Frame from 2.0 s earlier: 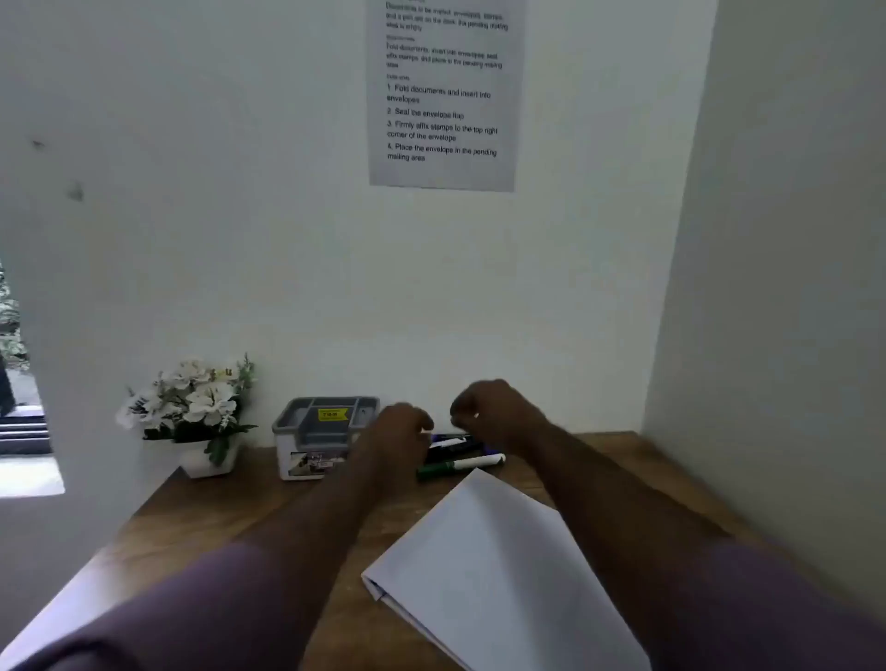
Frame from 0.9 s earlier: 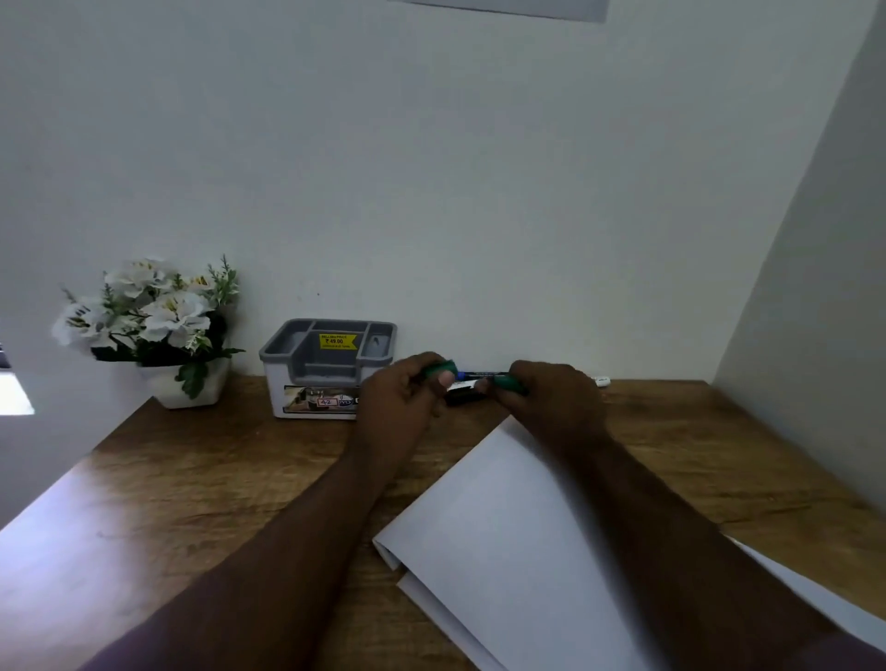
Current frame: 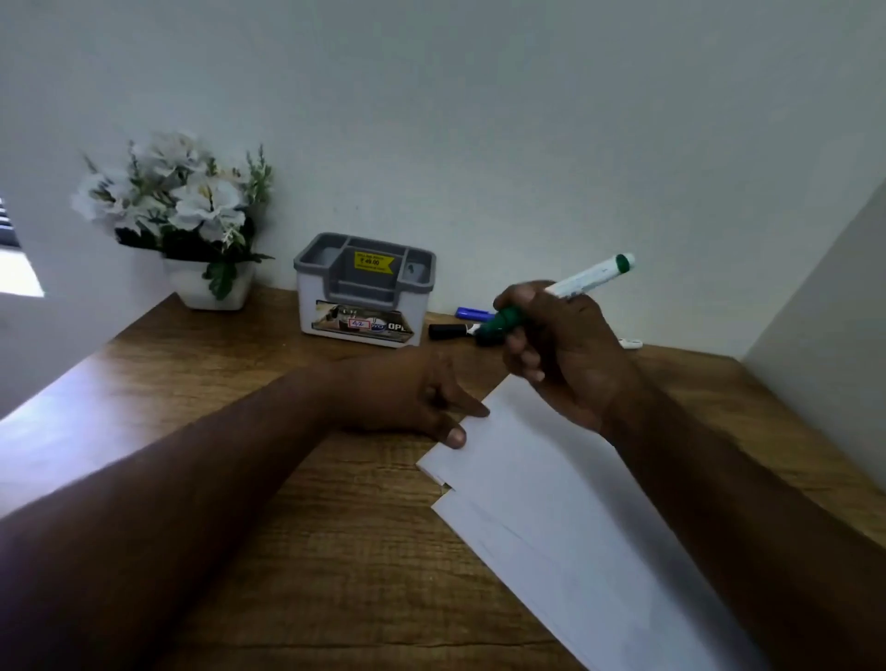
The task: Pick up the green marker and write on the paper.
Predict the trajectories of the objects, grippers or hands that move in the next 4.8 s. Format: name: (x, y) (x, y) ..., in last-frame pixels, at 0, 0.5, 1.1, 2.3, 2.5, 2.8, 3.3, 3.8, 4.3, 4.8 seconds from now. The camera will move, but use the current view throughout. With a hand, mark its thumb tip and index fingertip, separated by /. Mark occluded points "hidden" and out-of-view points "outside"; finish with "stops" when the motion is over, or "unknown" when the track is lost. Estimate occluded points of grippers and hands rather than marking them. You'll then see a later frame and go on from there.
green marker with white barrel: (556, 293) (511, 388) (503, 391) (504, 389) (502, 391) (503, 382) (507, 380) (509, 373) (518, 370) (523, 372)
left hand: (470, 438)/(490, 410) (434, 450)/(478, 406) (437, 452)/(480, 406) (433, 447)/(477, 394) (434, 446)/(477, 392) (434, 445)/(474, 394) (430, 447)/(471, 394) (427, 443)/(466, 391) (433, 446)/(473, 401) (437, 442)/(472, 396)
right hand: (508, 289)/(498, 307) (451, 414)/(453, 419) (446, 416)/(447, 428) (447, 420)/(451, 432) (444, 425)/(451, 436) (448, 415)/(457, 428) (452, 407)/(462, 424) (456, 403)/(466, 419) (464, 393)/(471, 406) (465, 389)/(469, 400)

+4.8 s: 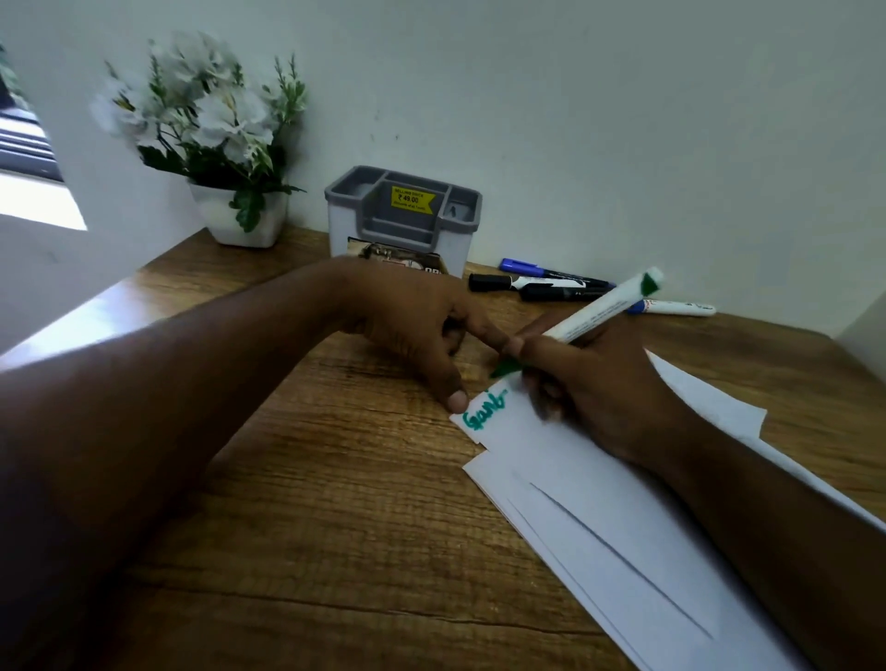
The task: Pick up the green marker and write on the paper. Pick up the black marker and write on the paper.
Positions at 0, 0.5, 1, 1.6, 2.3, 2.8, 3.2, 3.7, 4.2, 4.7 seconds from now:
green marker with white barrel: (581, 322) (582, 316) (558, 329) (567, 325) (453, 143) (452, 205) stops
black marker with white barrel: (523, 284) (523, 284) (523, 284) (523, 284) (523, 284) (523, 284) (523, 284) (569, 263) (596, 317) (617, 300)
left hand: (473, 396)/(515, 350) (453, 243)/(462, 248) (453, 245)/(463, 243) (501, 267)/(545, 286) (456, 142)/(432, 115) (493, 196)/(459, 98) (518, 281)/(526, 251) (532, 264)/(524, 258) (564, 317)/(548, 336) (505, 418)/(540, 359)
right hand: (508, 340)/(512, 352) (577, 292)/(529, 278) (535, 311)/(513, 308) (535, 298)/(509, 303) (515, 315)/(510, 332) (514, 320)/(509, 327) (524, 325)/(511, 323) (537, 298)/(524, 305) (569, 264)/(559, 320) (558, 289)/(563, 301)

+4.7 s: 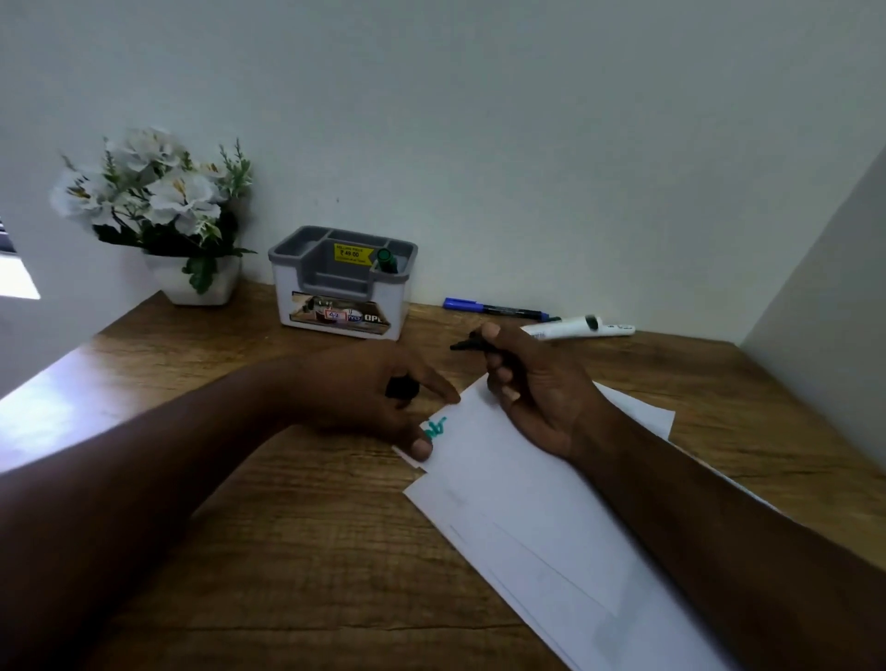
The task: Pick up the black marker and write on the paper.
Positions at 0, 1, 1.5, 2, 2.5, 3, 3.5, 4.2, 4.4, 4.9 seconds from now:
black marker with white barrel: (533, 333) (505, 361) (503, 364) (523, 334) (523, 365) (515, 367) (517, 356) (518, 346) (518, 346) (516, 339)
right hand: (479, 329)/(486, 339) (452, 378)/(455, 392) (451, 387)/(454, 399) (475, 364)/(477, 359) (461, 388)/(459, 380) (464, 410)/(453, 397) (466, 398)/(461, 393) (474, 390)/(471, 394) (470, 388)/(471, 392) (474, 381)/(471, 380)

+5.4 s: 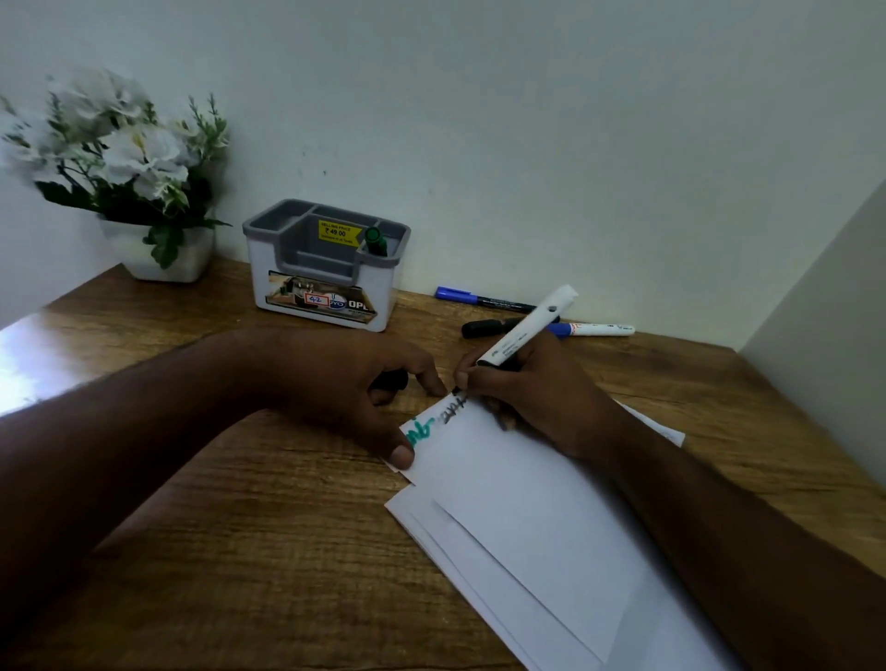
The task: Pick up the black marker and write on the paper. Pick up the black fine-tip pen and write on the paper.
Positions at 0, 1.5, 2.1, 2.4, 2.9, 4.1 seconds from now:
black marker with white barrel: (519, 338) (509, 321) (246, 177) (246, 206) (262, 213) (262, 213)
black fine-tip pen: (498, 327) (498, 327) (498, 327) (498, 327) (528, 311) (571, 330)
left hand: (426, 450)/(460, 385) (450, 352)/(435, 335) (239, 176)/(207, 156) (262, 202)/(223, 162) (471, 318)/(480, 320) (464, 343)/(477, 351)
right hand: (463, 372)/(462, 379) (454, 320)/(454, 334) (431, 362)/(432, 340) (430, 357)/(432, 339) (484, 324)/(482, 305) (536, 289)/(515, 306)

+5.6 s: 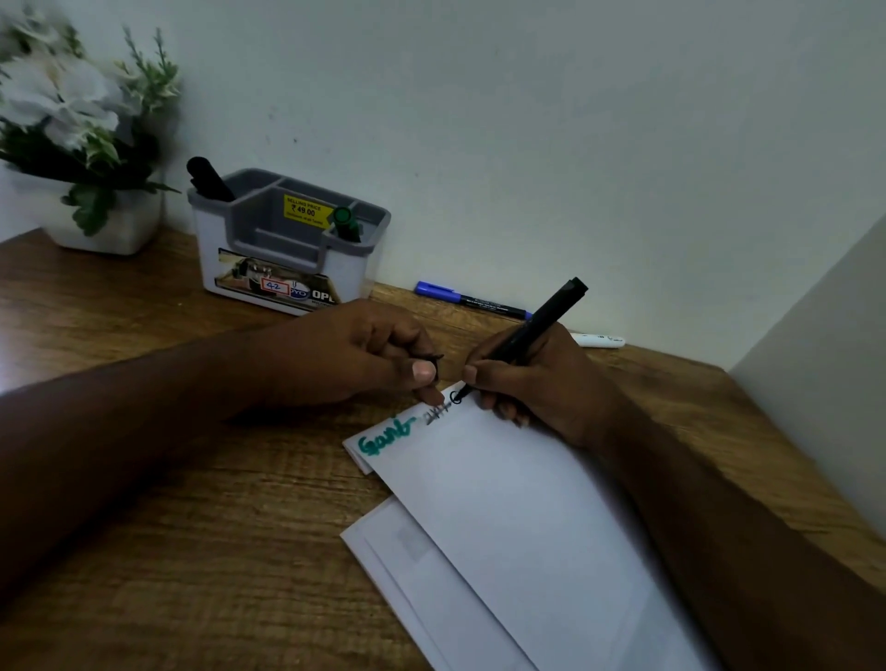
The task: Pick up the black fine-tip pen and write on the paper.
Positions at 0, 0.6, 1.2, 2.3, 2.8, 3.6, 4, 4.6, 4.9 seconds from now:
black fine-tip pen: (523, 338) (530, 333) (528, 324) (542, 322) (539, 324) (540, 317) (502, 306) (478, 324) (370, 175)
left hand: (446, 369)/(444, 381) (447, 372)/(447, 382) (444, 369)/(445, 384) (446, 373)/(443, 383) (447, 370)/(442, 379) (443, 356)/(456, 352) (437, 349)/(460, 336) (421, 355)/(417, 340) (334, 223)/(324, 199)
right hand: (463, 366)/(466, 380) (472, 365)/(477, 378) (472, 357)/(476, 368) (489, 352)/(490, 366) (479, 347)/(480, 366) (483, 317)/(478, 329) (454, 311)/(479, 308) (421, 319)/(434, 340) (418, 344)/(424, 311)

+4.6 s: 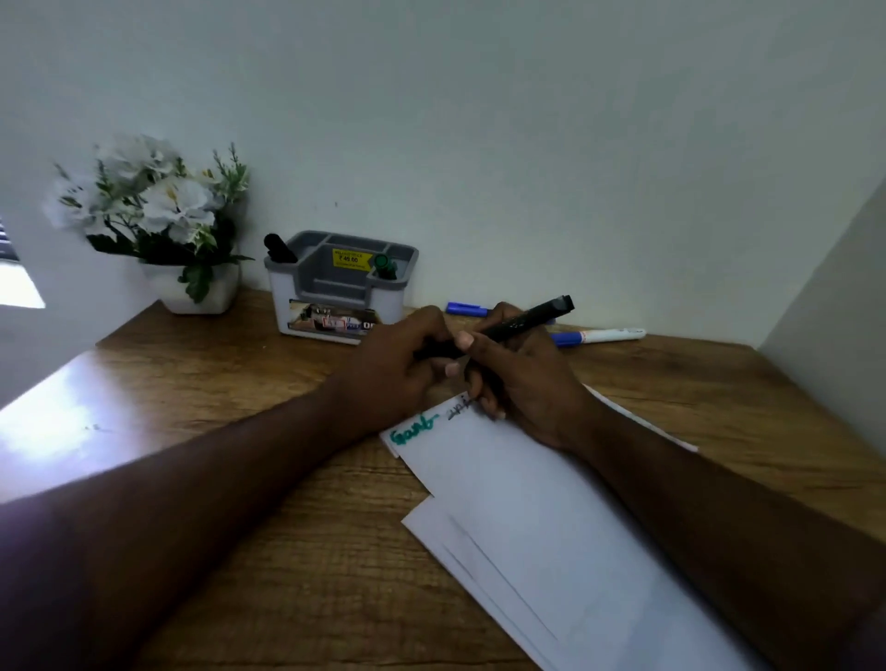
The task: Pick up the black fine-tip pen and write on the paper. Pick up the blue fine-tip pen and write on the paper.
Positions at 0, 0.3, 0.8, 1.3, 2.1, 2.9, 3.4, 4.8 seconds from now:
black fine-tip pen: (501, 329) (401, 227) (300, 248) (308, 256) (334, 251) stops
blue fine-tip pen: (480, 311) (480, 311) (480, 311) (480, 311) (480, 311) (513, 309) (564, 281) (597, 336)
white paper sheets: (540, 501) (540, 501) (540, 501) (540, 501) (540, 501) (540, 501) (540, 501) (548, 520)
left hand: (457, 361)/(452, 349) (378, 267)/(370, 251) (305, 237)/(287, 226) (312, 245)/(317, 254) (425, 343)/(419, 330) (502, 339)/(490, 303) (522, 310)/(503, 312) (491, 417)/(467, 420)
right hand: (453, 331)/(466, 347) (453, 351)/(456, 324) (464, 336)/(462, 333) (463, 336)/(459, 336) (454, 346)/(453, 343) (522, 307)/(529, 311) (531, 282)/(532, 327) (546, 356)/(547, 369)

